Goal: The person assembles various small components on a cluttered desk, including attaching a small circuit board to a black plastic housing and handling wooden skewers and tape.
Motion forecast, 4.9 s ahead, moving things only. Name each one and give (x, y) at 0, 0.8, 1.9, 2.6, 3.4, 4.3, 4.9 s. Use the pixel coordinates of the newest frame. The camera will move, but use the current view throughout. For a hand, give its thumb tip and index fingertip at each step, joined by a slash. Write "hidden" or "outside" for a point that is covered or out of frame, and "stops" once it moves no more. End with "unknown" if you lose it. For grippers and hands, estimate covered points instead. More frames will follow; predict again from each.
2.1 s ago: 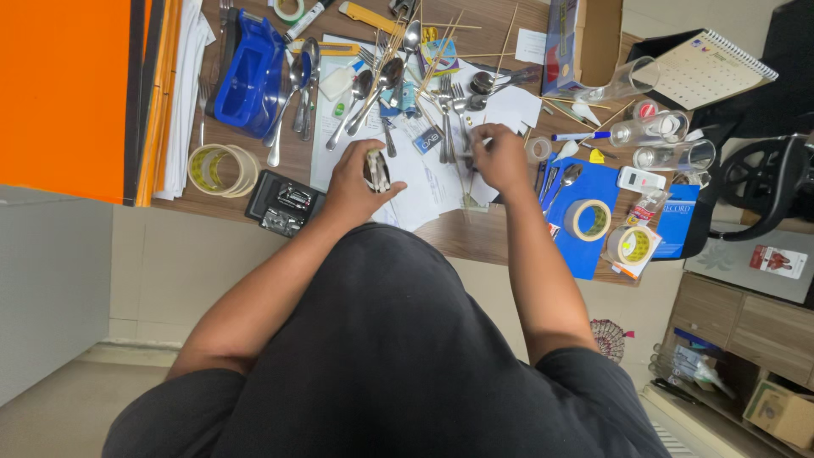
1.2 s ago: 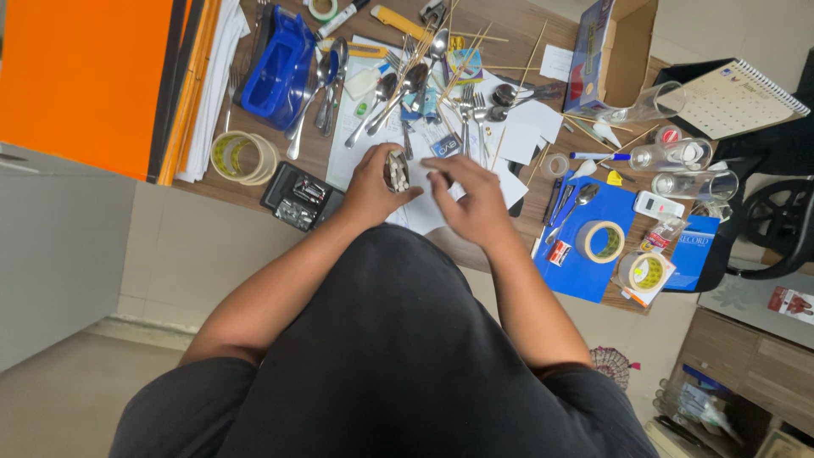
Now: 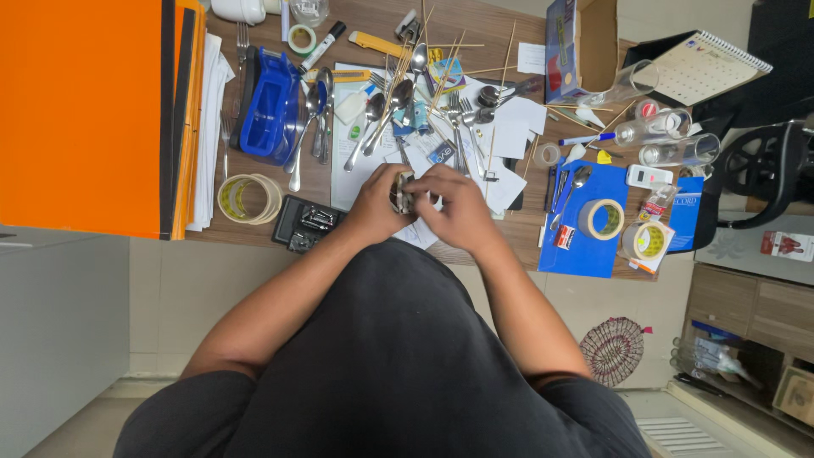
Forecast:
open cigarette pack, filled with white cigarettes: (403, 193) (442, 227) (397, 220) (364, 204) (346, 199) (347, 197) (377, 201)
teal card: (411, 118) (411, 118) (411, 118) (429, 148) (334, 162) stops
white cigarette: (413, 181) (453, 217) hidden hidden hidden hidden hidden
left hand: (415, 214)/(408, 172) (438, 242)/(454, 215) (404, 235)/(410, 218) (375, 220)/(375, 200) (361, 212)/(361, 197) (362, 211)/(363, 193) (405, 211)/(386, 185)
right hand: (419, 197)/(409, 187) (450, 225)/(448, 211) (434, 174)/(440, 173) (441, 150)/(445, 161) (437, 125)/(446, 126) (415, 132)/(429, 123) (436, 158)/(435, 158)

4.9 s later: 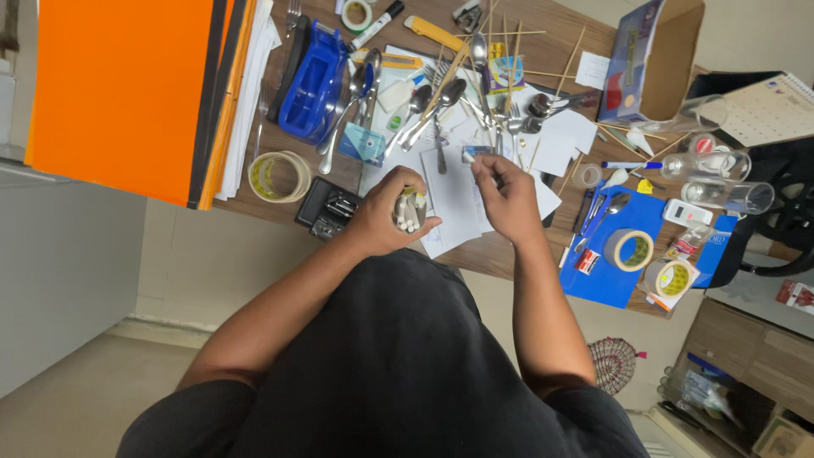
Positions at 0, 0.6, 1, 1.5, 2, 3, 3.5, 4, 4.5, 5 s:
open cigarette pack, filled with white cigarettes: (410, 210) (445, 199) (451, 202) (430, 227) (342, 188) (387, 222) (373, 213) (360, 204) stops
white cigarette: (471, 159) (537, 214) (507, 219) (503, 199) (412, 236) (445, 259) (466, 261) (491, 263) (447, 250) (440, 238)
left hand: (435, 221)/(420, 191) (469, 203)/(464, 164) (472, 213)/(465, 171) (446, 239)/(449, 215) (352, 202)/(341, 180) (393, 240)/(386, 232) (405, 238)/(399, 218) (474, 285)/(465, 270) (438, 243)/(433, 238) (424, 236)/(423, 232)
right hand: (476, 168)/(474, 167) (527, 212)/(529, 207) (505, 225)/(506, 214) (488, 198)/(479, 208) (398, 233)/(397, 234) (448, 253)/(439, 254) (483, 255)/(465, 258) (499, 249)/(485, 243) (459, 254)/(459, 246) (437, 243)/(437, 235)

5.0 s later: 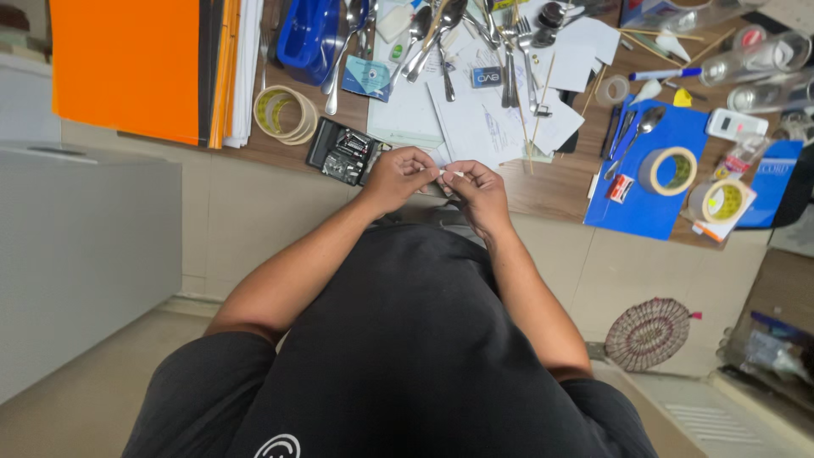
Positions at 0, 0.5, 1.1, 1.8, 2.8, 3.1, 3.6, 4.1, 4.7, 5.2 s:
yellow and blue cigarette pack: (508, 5) (508, 5) outside outside (526, 88) (531, 104) (545, 114) (532, 121) (547, 144) (559, 156)
white cigarette: (450, 173) (501, 153) (491, 134) (434, 105) (433, 83) (545, 98) (567, 129) hidden hidden hidden
left hand: (434, 173)/(433, 170) (492, 152)/(491, 152) (504, 133)/(499, 135) (446, 102)/(443, 101) (449, 81)/(448, 78) (535, 106)/(536, 94) (559, 141)/(557, 138) (541, 148)/(535, 146) (476, 31)/(477, 23) (464, 31)/(475, 27)
right hand: (447, 178)/(447, 171) (507, 151)/(503, 145) (568, 122)/(566, 116) (508, 25)/outside (533, 98)/(538, 60) (544, 114)/(549, 77) (565, 123)/(575, 88) (551, 129)/(554, 96) (564, 145)/(574, 115) (578, 157)/(590, 129)

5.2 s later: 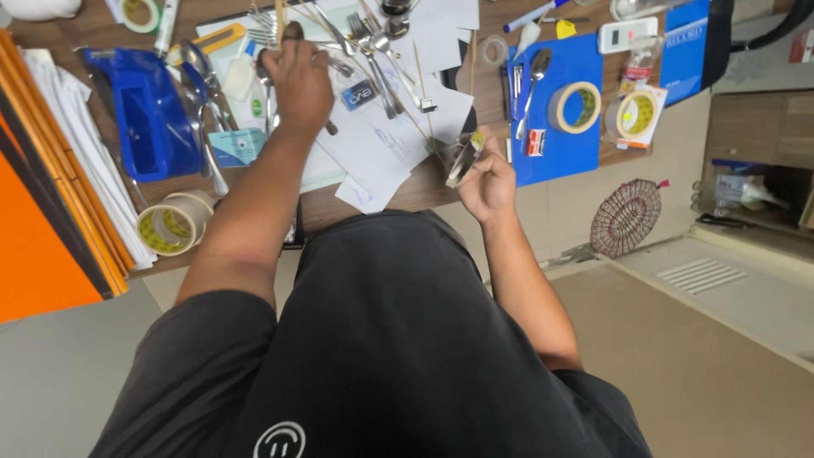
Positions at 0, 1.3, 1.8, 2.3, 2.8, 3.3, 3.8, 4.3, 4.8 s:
yellow and blue cigarette pack: (466, 159) (471, 155) (469, 155) (467, 154) (463, 149) (458, 136) (453, 139) (452, 144) (438, 158)
white cigarette: hidden hidden hidden hidden (405, 131) (463, 169) (459, 181) (458, 192) hidden
left hand: (316, 73)/(325, 63) (308, 77)/(306, 49) (321, 82)/(320, 63) (320, 70)/(321, 58) (410, 142)/(411, 127) (462, 185)/(459, 181) (470, 193)/(460, 178) (465, 210)/(460, 184) (445, 211)/(443, 188)
right hand: (479, 165)/(479, 131) (484, 159)/(485, 125) (482, 158)/(483, 124) (481, 157)/(480, 123) (477, 151)/(475, 116) (468, 143)/(465, 109) (465, 145)/(456, 111) (463, 148)/(452, 114) (451, 141)/(429, 127)

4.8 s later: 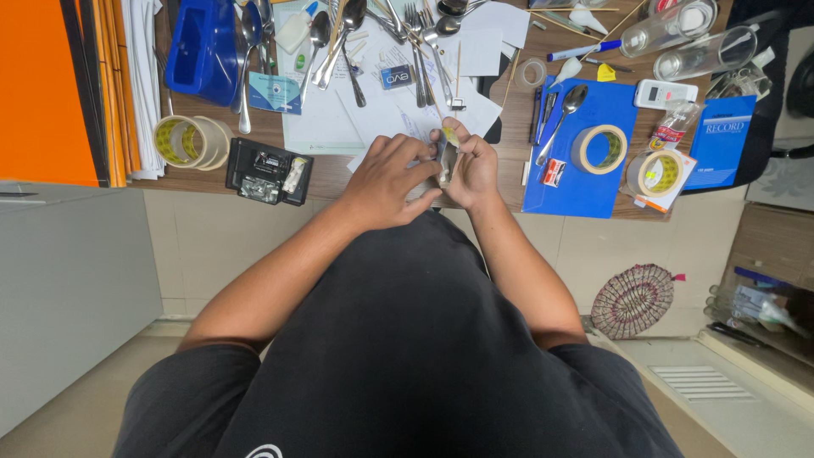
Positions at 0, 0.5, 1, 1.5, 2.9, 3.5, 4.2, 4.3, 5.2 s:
yellow and blue cigarette pack: (446, 155) (437, 151) (445, 156) (464, 154) (472, 129) (467, 130) (446, 121) (448, 125) (468, 156)
white cigarette: hidden hidden hidden (408, 105) hidden (467, 152) hidden hidden hidden
left hand: (435, 197)/(439, 171) (357, 101)/(357, 97) (353, 52)/(364, 9) (410, 115)/(410, 103) (484, 191)/(485, 151) (460, 185)/(460, 157) (436, 178)/(441, 138) (436, 182)/(443, 140) (372, 47)/(367, 41)
right hand: (463, 142)/(446, 123) (452, 140)/(439, 122) (462, 148)/(453, 125) (482, 146)/(474, 124) (489, 132)/(481, 111) (481, 122)/(468, 101) (461, 124)/(450, 102) (462, 125)/(450, 103) (485, 142)/(477, 129)

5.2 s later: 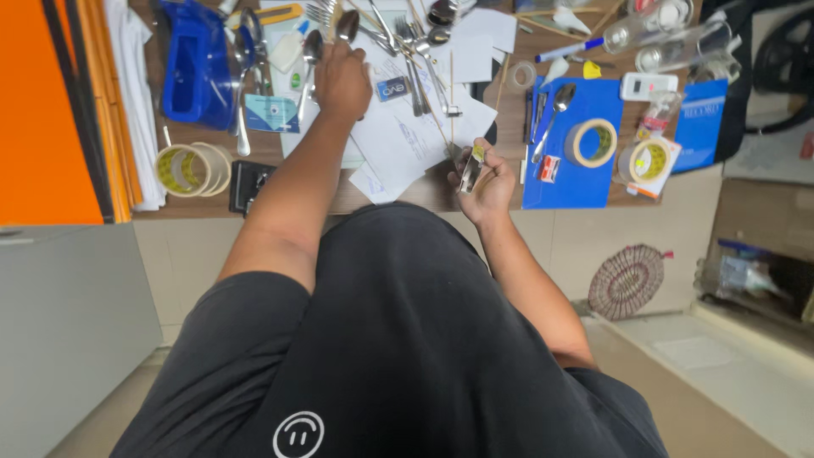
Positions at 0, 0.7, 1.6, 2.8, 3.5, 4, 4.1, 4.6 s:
yellow and blue cigarette pack: (472, 167) (492, 182) (485, 151) (454, 164) (380, 155) (369, 147) (370, 145) (383, 147)
white cigarette: hidden hidden hidden hidden hidden hidden (449, 90) (457, 115)
left hand: (367, 67)/(361, 61) (391, 53)/(388, 44) (491, 184)/(490, 179) (471, 211)/(437, 151) (389, 174)/(380, 130) (379, 164)/(372, 120) (382, 159)/(373, 118) (398, 163)/(387, 118)
right hand: (488, 152)/(478, 141) (510, 172)/(504, 157) (500, 146)/(489, 135) (466, 141)/(447, 130) (425, 124)/(421, 121) (458, 98)/(462, 94) (452, 98)/(458, 90) (457, 113)/(456, 112)

